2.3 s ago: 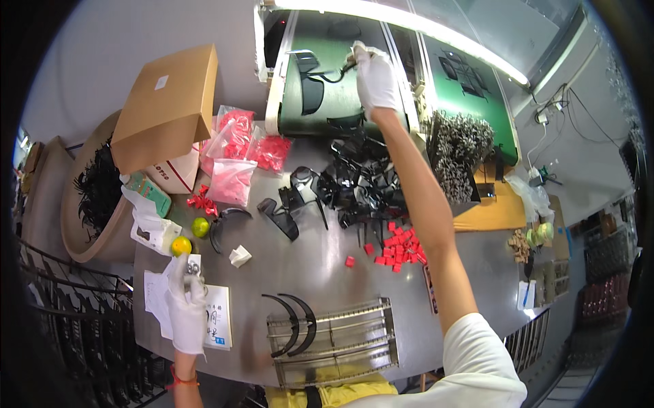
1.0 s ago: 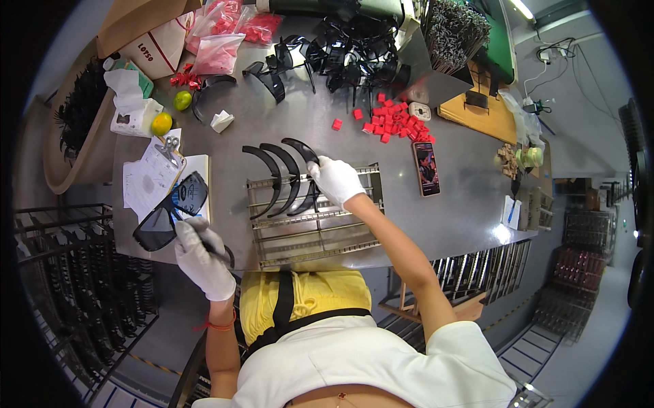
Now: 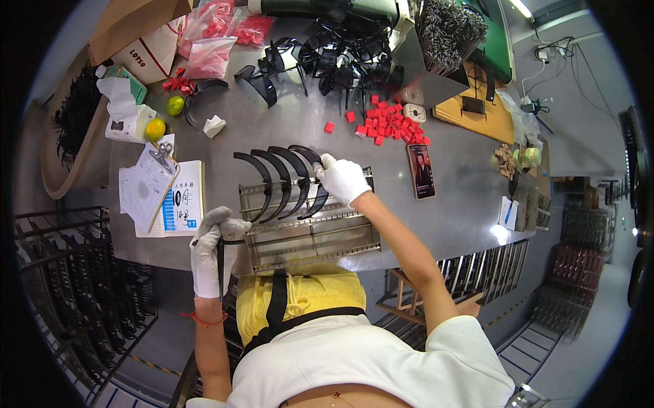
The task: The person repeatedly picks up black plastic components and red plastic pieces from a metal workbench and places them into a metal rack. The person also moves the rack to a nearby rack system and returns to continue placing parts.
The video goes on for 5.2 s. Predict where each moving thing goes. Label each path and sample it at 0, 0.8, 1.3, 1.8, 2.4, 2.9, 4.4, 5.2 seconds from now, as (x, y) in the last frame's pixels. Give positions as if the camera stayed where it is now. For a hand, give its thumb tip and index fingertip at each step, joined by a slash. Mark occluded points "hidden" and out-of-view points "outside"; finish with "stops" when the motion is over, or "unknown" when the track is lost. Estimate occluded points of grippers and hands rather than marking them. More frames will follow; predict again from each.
curved black sunglass lens: (260, 86) (244, 83) (243, 101) (252, 115) (333, 94) (340, 180) stops
curved black sunglass lens: (278, 56) (269, 56) (224, 53) (208, 88) (209, 87) (202, 85) (364, 181) (355, 174)
bunch of black plastic sprues: (222, 257) (226, 291) (210, 241) (212, 124) (236, 103) (224, 120) (177, 180) (156, 203)
left hand: (217, 229)/(227, 210) (221, 257)/(226, 256) (191, 199)/(192, 172) (221, 81)/(240, 85) (237, 68)/(257, 68) (228, 96)/(235, 93) (172, 148)/(167, 128) (141, 169)/(153, 172)
right hand: (316, 164)/(325, 167) (260, 87)/(258, 78) (271, 93)/(257, 83) (269, 106)/(252, 94) (330, 85)/(312, 86) (338, 161)/(341, 167) (355, 163)/(359, 164) (322, 122)/(326, 112)

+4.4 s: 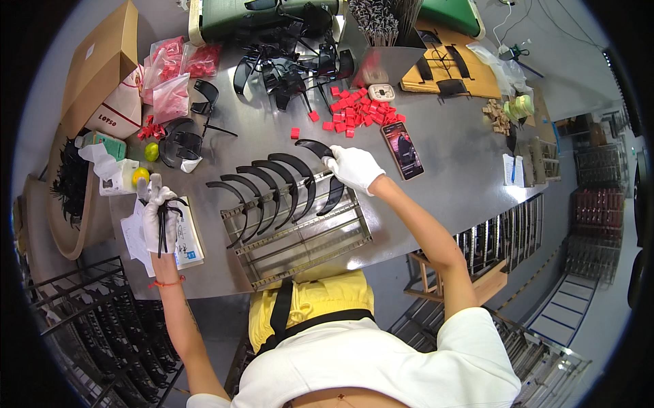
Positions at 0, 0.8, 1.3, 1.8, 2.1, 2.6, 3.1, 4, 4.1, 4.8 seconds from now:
curved black sunglass lens: (187, 146) (187, 146) (188, 152) (365, 106) (354, 176) (342, 172) (341, 167) stops
curved black sunglass lens: (205, 96) (205, 96) (200, 88) (205, 154) (210, 174) (210, 205) (324, 251) (272, 269) (275, 269) (271, 278)
bunch of black plastic sprues: (163, 220) (151, 245) (144, 202) (264, 153) (270, 184) (264, 234) (279, 260) hidden hidden hidden
left hand: (152, 194)/(143, 178) (131, 218)/(143, 218) (135, 171)/(138, 163) (259, 137)/(283, 122) (259, 161)/(281, 162) (256, 206)/(262, 201) (272, 259)/(286, 250) (40, 249)/(27, 251) (80, 226)/(61, 218) (223, 133)/(210, 101)
right hand: (327, 161)/(333, 160) (277, 132)/(281, 120) (204, 119)/(207, 121) (368, 96)/(349, 111) (341, 148)/(348, 147) (324, 146)/(335, 148) (285, 221)/(287, 213) (265, 267)/(271, 259) (267, 266)/(273, 259) (255, 260)/(267, 258)

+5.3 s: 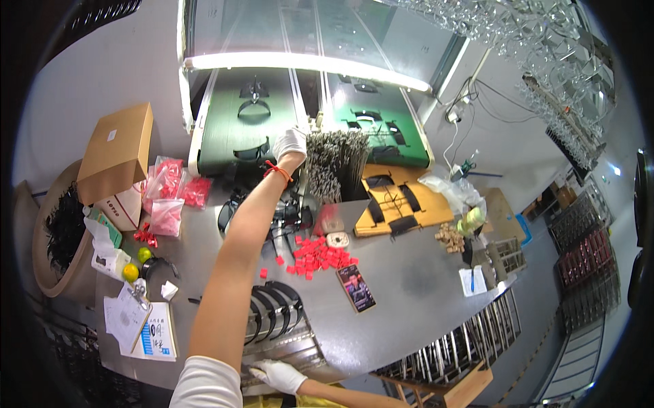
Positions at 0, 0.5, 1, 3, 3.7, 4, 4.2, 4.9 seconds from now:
thin metal rod: hidden hidden (295, 91) (168, 332) (194, 332) (229, 326) (241, 323) (251, 324)
left hand: (299, 130)/(298, 134) (295, 128)/(291, 129) (303, 107)/(305, 100) (155, 323)/(165, 323) (167, 323)/(176, 323) (196, 321)/(203, 325) (192, 319)/(199, 326) (196, 329)/(196, 324)
right hand: (252, 370)/(254, 364) (259, 371)/(260, 365) (257, 378)/(261, 376) (223, 316)/(208, 310) (221, 317)/(206, 311) (226, 317)/(208, 309) (248, 312)/(230, 299) (291, 285)/(293, 281)

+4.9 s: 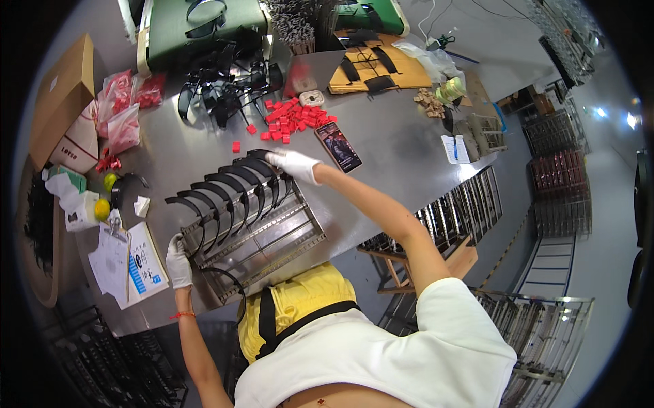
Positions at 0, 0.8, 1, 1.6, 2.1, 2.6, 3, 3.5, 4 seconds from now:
curved black sunglass lens: (205, 27) (205, 27) (205, 27) (205, 27) (156, 139) (261, 258) (246, 263) (233, 268) (233, 268)
curved black sunglass lens: outside outside outside outside (128, 124) (126, 310) (140, 347) (187, 305) (267, 252)
bunch of black plastic sprues: hidden hidden hidden hidden hidden (164, 298) (181, 345) (220, 322) (192, 339)
thin metal rod: (233, 208) (223, 202) (215, 196) stops
left hand: (180, 240)/(179, 234) (181, 239)/(174, 235) (175, 242)/(169, 237) (173, 325)/(168, 319) (125, 236)/(128, 221) (140, 296)/(160, 273) (152, 337)/(173, 322) (243, 319)/(256, 307) (192, 312)/(203, 293)
right hand: (268, 153)/(270, 150) (257, 153)/(259, 153) (238, 121)/(244, 108) (206, 4)/outside (168, 102)/(156, 91) (249, 249)/(250, 248) (233, 254)/(239, 248) (227, 256)/(227, 259) (241, 237)/(243, 232)

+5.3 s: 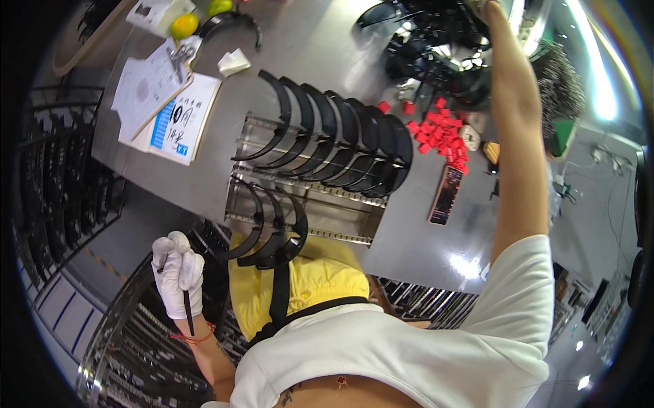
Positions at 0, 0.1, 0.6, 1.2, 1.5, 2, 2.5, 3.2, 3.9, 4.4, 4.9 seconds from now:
curved black sunglass lens: hidden hidden (485, 12) (309, 288) (326, 233) (317, 226) (322, 244) stops
curved black sunglass lens: hidden hidden hidden (218, 289) (155, 274) (178, 278) (357, 289) (334, 255) (331, 252) (338, 246) (338, 246)
bunch of black plastic sprues: (186, 301) (187, 305) (188, 301) (275, 264) (214, 276) (212, 284) (274, 286) (212, 273) (213, 274) (188, 287) (185, 294)
left hand: (172, 257)/(168, 241) (173, 262)/(165, 244) (187, 252)/(195, 238) (262, 218)/(292, 205) (189, 241)/(224, 212) (225, 261)/(234, 232) (310, 284)/(324, 272) (214, 237)/(231, 206) (213, 235)/(228, 192) (175, 245)/(172, 248) (166, 248)/(162, 240)
right hand: (441, 13)/(455, 24) (444, 17)/(458, 27) (494, 15)/(503, 19) (343, 276)/(338, 261) (336, 233)/(328, 230) (321, 232)/(317, 225) (360, 246)/(353, 242) (342, 220)/(347, 215) (329, 209)/(338, 212) (478, 87)/(485, 79) (447, 28)/(450, 36)

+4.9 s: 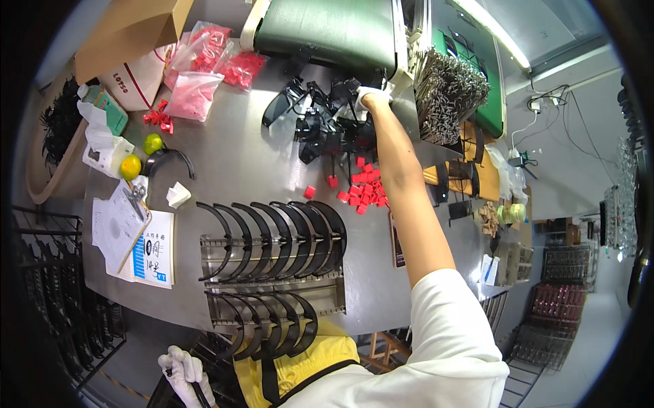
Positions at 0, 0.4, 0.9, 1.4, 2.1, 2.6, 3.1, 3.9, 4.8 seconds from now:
curved black sunglass lens: hidden hidden (353, 98) (311, 352) (336, 332) (325, 308) (325, 306) (325, 303) hidden
curved black sunglass lens: hidden (261, 79) (265, 103) (205, 326) (243, 366) (172, 327) (367, 369) (341, 302) (338, 322)
bunch of black plastic sprues: (198, 391) (198, 387) (179, 368) (230, 355) (287, 388) (206, 342) (318, 369) hidden hidden
left hand: (172, 357)/(167, 351) (172, 351)/(171, 345) (151, 320)/(147, 285) (234, 314)/(242, 302) (294, 366)/(306, 332) (216, 333)/(214, 306) (325, 369)/(341, 358) unknown
right hand: (347, 84)/(354, 89) (336, 120)/(339, 119) (355, 58)/(348, 51) (276, 366)/(252, 350) (342, 350)/(335, 341) (334, 306)/(331, 302) (354, 341)/(347, 326) (334, 284)/(342, 278) (341, 301)/(345, 287)

